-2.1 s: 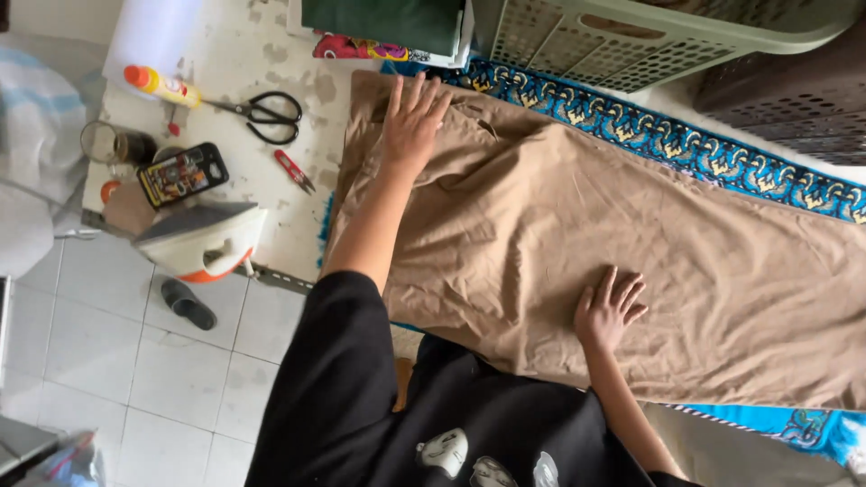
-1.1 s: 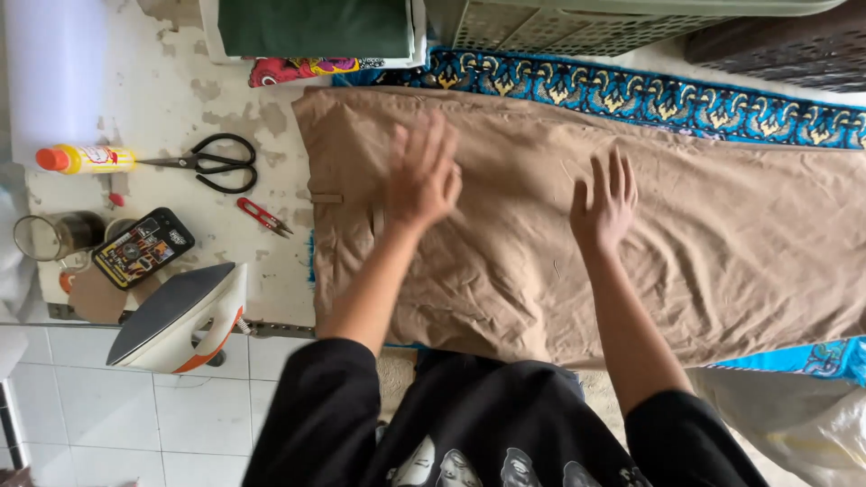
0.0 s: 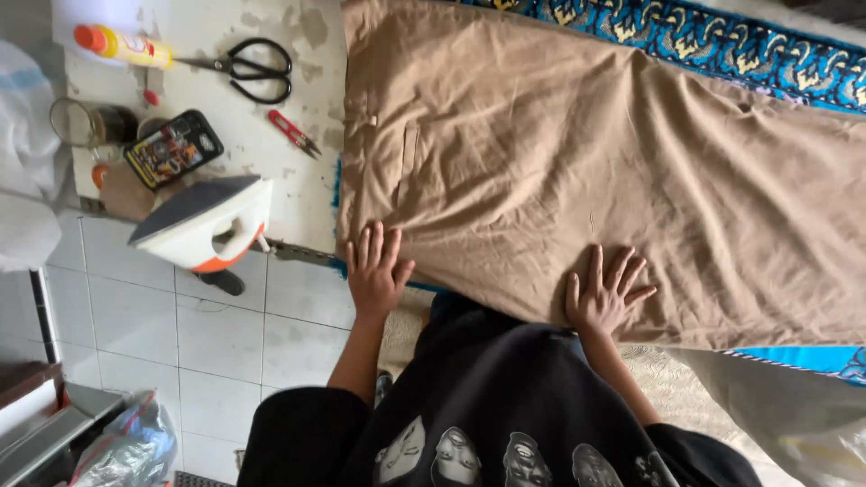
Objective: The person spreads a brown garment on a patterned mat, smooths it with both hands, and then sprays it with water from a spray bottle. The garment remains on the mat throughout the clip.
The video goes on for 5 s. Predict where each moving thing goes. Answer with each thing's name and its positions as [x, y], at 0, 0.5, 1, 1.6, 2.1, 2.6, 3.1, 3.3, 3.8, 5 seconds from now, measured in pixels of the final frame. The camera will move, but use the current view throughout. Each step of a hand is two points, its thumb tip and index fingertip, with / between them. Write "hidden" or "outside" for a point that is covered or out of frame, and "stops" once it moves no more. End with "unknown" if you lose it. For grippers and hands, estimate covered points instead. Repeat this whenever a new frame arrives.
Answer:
brown trousers: [609, 189] [650, 192] [650, 195] [654, 197] [650, 182] [657, 186] [653, 182] [655, 180] [651, 185] [639, 204]
left hand: [414, 261]/[398, 229] [384, 249]/[373, 256] [353, 248]/[347, 236] [370, 243]/[367, 235] [438, 276]/[426, 281] [587, 331]/[570, 323] [571, 334]/[557, 315] [582, 338]/[564, 321] [567, 342]/[562, 326] [575, 342]/[567, 348]
right hand: [571, 275]/[599, 245] [636, 347]/[675, 329] [678, 315]/[677, 327] [647, 329]/[637, 324] [608, 335]/[600, 340] [587, 349]/[591, 336] [618, 344]/[613, 344] [611, 349]/[608, 340] [577, 353]/[571, 346] [573, 355]/[584, 341]

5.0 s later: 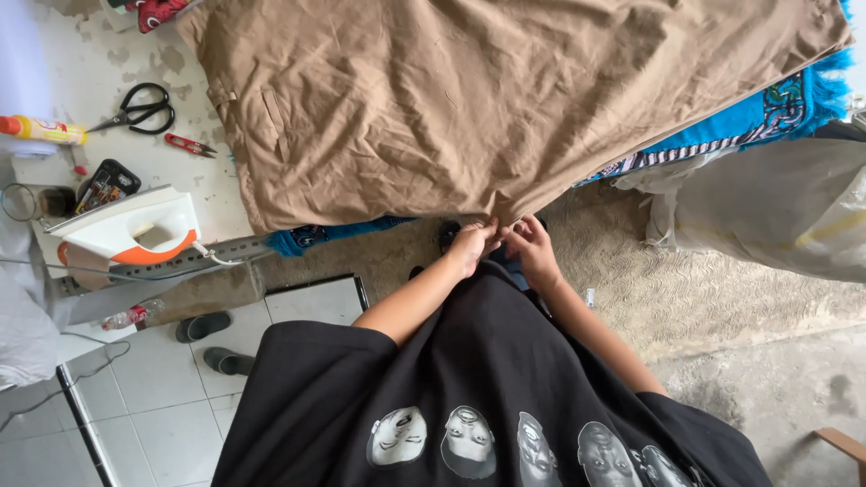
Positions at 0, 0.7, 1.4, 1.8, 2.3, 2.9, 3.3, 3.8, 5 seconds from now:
brown trousers: [507, 84] [498, 83] [495, 79] [492, 84] [513, 62] [520, 30] [519, 43] [514, 5] [527, 34]
left hand: [501, 215]/[499, 227] [381, 173]/[390, 177] [278, 190]/[280, 190] [323, 190]/[261, 197] [453, 187]/[428, 153] [411, 22]/[403, 13] outside outside [409, 87]/[378, 73]
right hand: [504, 226]/[510, 212] [494, 226]/[502, 230] [504, 224]/[517, 223] [556, 217]/[568, 219] [584, 136]/[616, 101] outside outside outside [742, 23]/outside

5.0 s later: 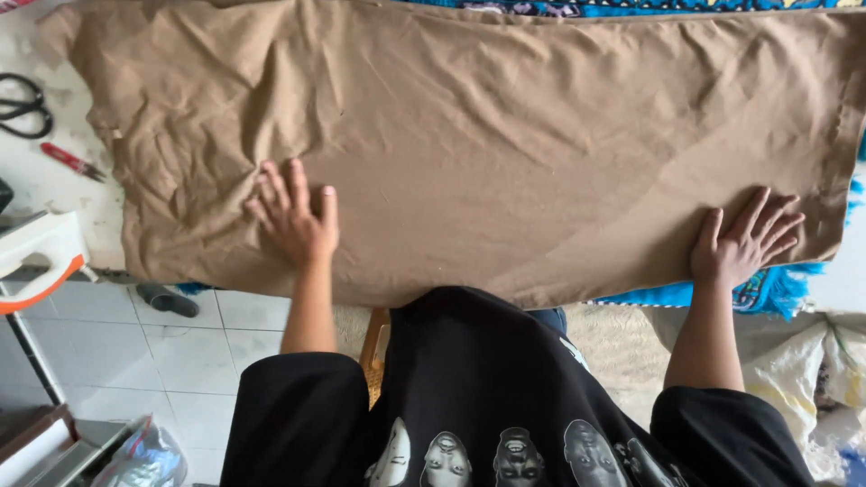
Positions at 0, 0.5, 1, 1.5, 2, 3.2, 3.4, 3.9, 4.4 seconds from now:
brown trousers: [480, 156] [470, 158] [468, 164] [467, 160] [416, 153] [423, 150] [403, 145] [415, 148] [407, 152]
left hand: [328, 188]/[293, 160] [465, 249]/[482, 222] [310, 177]/[270, 152] [457, 204]/[469, 170] [156, 114]/[43, 71] [421, 170]/[440, 146] outside [368, 50]/[377, 19] [331, 140]/[333, 112]
right hand: [718, 209]/[770, 190] [718, 211]/[770, 190] [721, 212]/[774, 191] [715, 212]/[768, 189] [720, 207]/[762, 198] [421, 155]/[429, 111] [417, 157]/[428, 113] [419, 158]/[426, 113] [418, 158]/[422, 110]

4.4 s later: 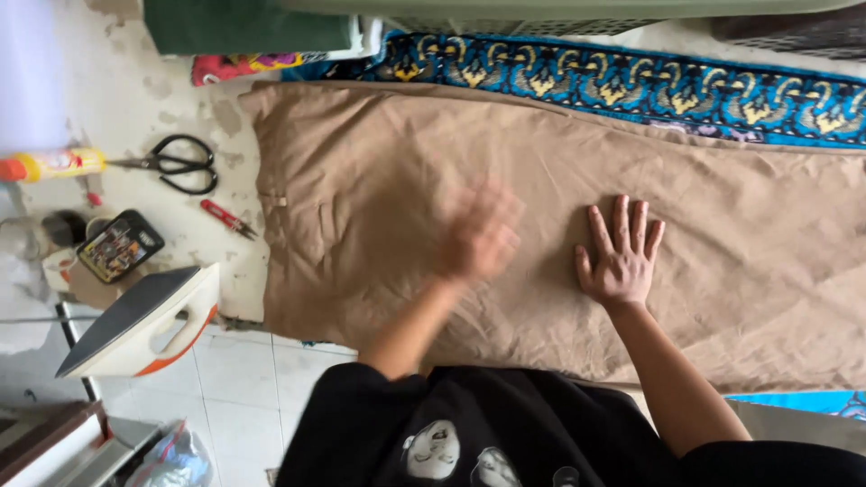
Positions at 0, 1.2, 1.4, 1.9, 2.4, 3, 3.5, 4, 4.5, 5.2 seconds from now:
brown trousers: [582, 250] [559, 243] [557, 242] [550, 235] [559, 242] [576, 245] [581, 250] [578, 249] [554, 243] [537, 237]
left hand: [512, 236]/[518, 210] [289, 152]/[293, 108] [285, 185]/[258, 156] [318, 249]/[314, 220] [372, 247]/[371, 215] [584, 241]/[600, 211] [400, 125]/[392, 87] [252, 156]/[232, 137] [245, 222]/[214, 200] [292, 286]/[295, 287]

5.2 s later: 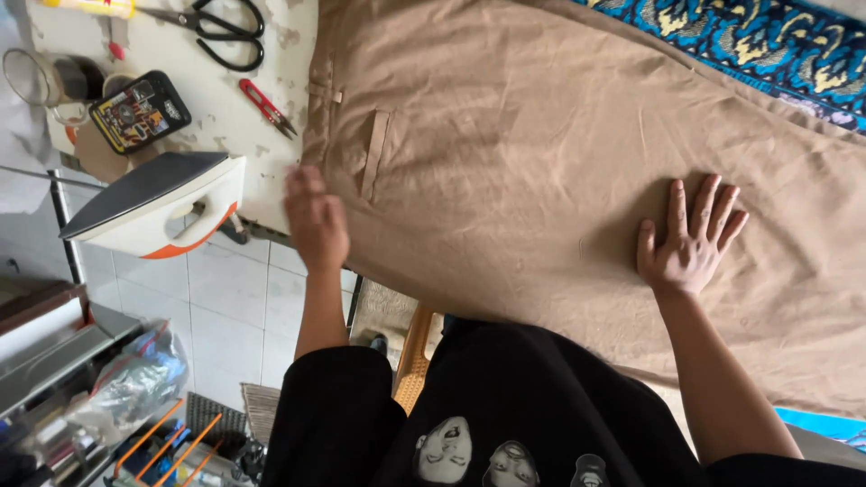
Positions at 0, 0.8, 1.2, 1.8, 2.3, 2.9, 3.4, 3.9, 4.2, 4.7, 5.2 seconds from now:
brown trousers: [616, 203] [679, 240] [688, 256] [696, 244] [710, 271] [725, 278] [721, 275] [707, 271] [694, 265] [710, 266] [700, 265]
left hand: [327, 197]/[329, 200] [569, 316]/[567, 280] [622, 380]/[637, 341] [593, 411]/[608, 394] [787, 359]/[803, 305] [675, 354]/[682, 316] [670, 353]/[684, 315] [665, 358]/[680, 318] stops
right hand: [647, 220]/[678, 181] [712, 370]/[739, 347] [808, 412]/[857, 397] [812, 414]/[861, 400] [813, 415]/[858, 400] [673, 358]/[701, 331] outside [738, 303]/[757, 273] outside outside [691, 317]/[707, 284]

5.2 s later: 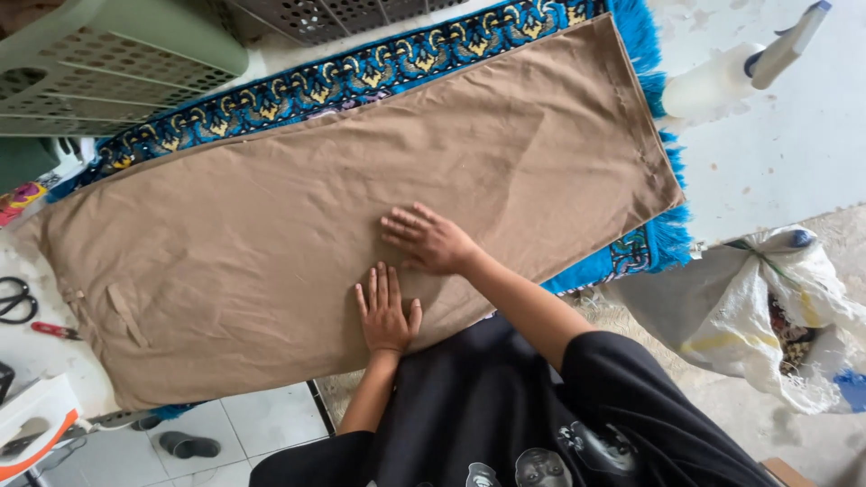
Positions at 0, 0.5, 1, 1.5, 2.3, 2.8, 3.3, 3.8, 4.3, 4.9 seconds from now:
brown trousers: [365, 230] [355, 235] [355, 233] [370, 232] [369, 230] [359, 240] [349, 238] stops
left hand: [416, 303]/[392, 268] [415, 302]/[391, 267] [416, 300]/[389, 266] [455, 343]/[446, 295] [446, 324]/[454, 303] [450, 327]/[458, 306] [464, 300]/[448, 258] [470, 311]/[473, 285] [484, 315]/[478, 299] [477, 306]/[476, 309]
right hand: [400, 266]/[381, 238] [503, 167]/[519, 133] [685, 187]/[720, 182] [586, 201]/[615, 169] [659, 174]/[668, 171] [608, 201]/[605, 188] [604, 210]/[592, 201] [651, 182]/[649, 172] [652, 194]/[622, 177] [601, 227]/[637, 215]

